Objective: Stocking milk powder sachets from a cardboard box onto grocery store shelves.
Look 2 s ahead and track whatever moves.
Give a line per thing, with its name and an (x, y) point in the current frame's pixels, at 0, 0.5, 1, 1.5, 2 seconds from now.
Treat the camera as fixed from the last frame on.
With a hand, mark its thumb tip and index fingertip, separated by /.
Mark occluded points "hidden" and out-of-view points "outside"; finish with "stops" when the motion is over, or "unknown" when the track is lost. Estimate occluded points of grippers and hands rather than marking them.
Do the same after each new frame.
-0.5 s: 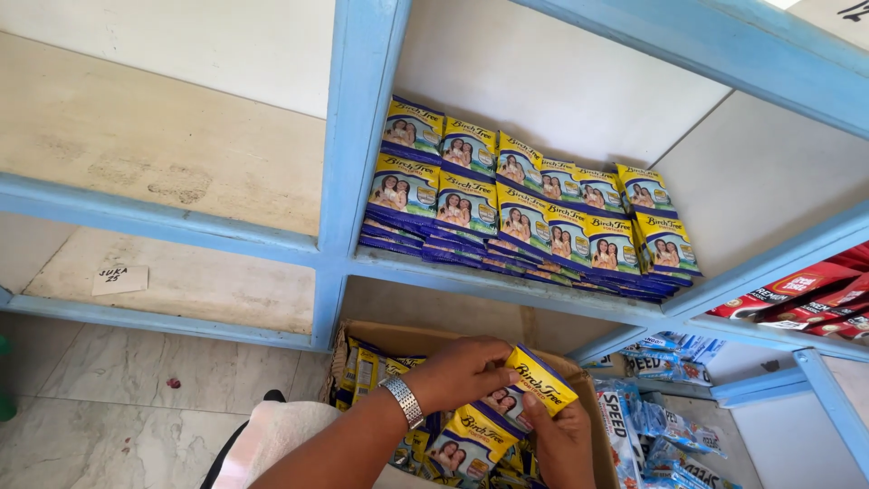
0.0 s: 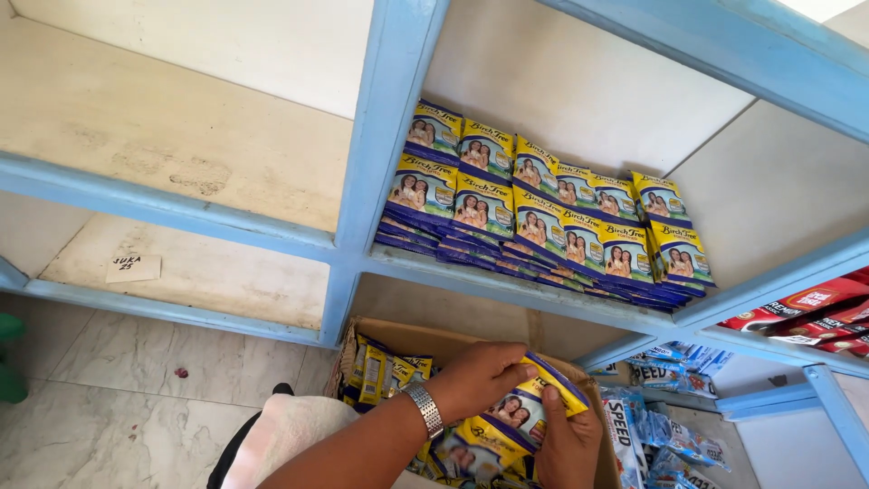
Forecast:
strip of yellow Birch Tree milk powder sachets: (527, 405) (539, 373) (552, 387) (539, 395) (499, 388)
left hand: (533, 373)/(515, 373) (532, 363)/(522, 363) (546, 381)/(546, 377) (540, 359)/(519, 365) (506, 320)/(500, 333)
right hand: (551, 386)/(543, 367) (538, 389)/(541, 372) (572, 382)/(561, 368) (575, 380)/(559, 357) (471, 444)/(472, 412)

